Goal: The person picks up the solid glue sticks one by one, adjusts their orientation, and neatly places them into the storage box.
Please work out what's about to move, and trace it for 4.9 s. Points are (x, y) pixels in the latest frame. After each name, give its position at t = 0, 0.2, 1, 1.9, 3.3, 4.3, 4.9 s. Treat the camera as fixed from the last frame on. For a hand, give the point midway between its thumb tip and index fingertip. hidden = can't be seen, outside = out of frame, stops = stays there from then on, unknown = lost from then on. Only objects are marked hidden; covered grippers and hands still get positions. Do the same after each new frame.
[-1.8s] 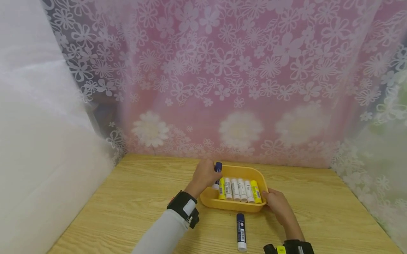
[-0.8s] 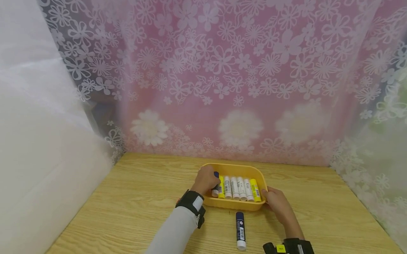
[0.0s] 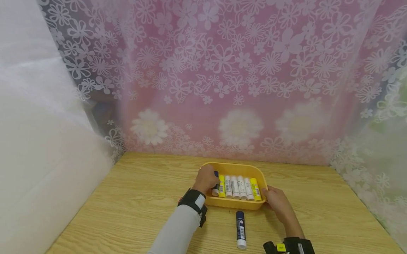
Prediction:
left hand: (220, 179) (220, 179) (219, 181) (219, 181) (227, 175) (251, 198) (250, 213)

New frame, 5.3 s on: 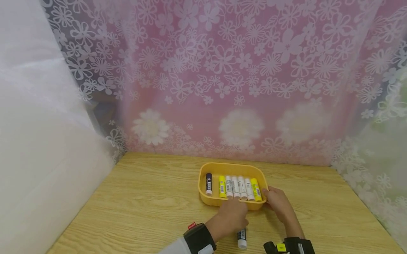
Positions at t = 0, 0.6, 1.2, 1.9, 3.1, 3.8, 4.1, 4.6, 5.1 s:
navy blue glue stick with white base: (242, 231) (244, 230) (242, 230) (237, 227) (238, 227) (244, 221) (243, 209) (236, 184) (226, 175)
left hand: (247, 222) (249, 228) (245, 227) (242, 225) (244, 225) (251, 217) (250, 206) (245, 180) (232, 171)

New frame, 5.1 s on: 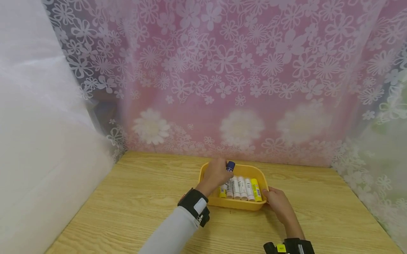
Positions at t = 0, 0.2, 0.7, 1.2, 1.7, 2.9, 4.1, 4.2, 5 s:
navy blue glue stick with white base: (226, 175) (225, 175) (220, 178) (216, 183) stops
left hand: (233, 171) (230, 171) (225, 174) (220, 179) (221, 181) (221, 181) (220, 179) (219, 178) (214, 164)

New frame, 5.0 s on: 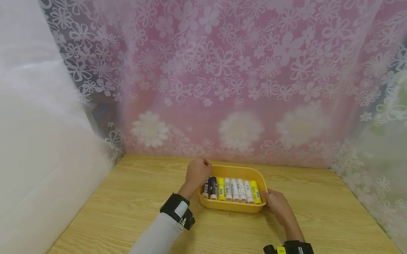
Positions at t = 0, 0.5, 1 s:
left hand: (213, 166) (203, 164) unknown

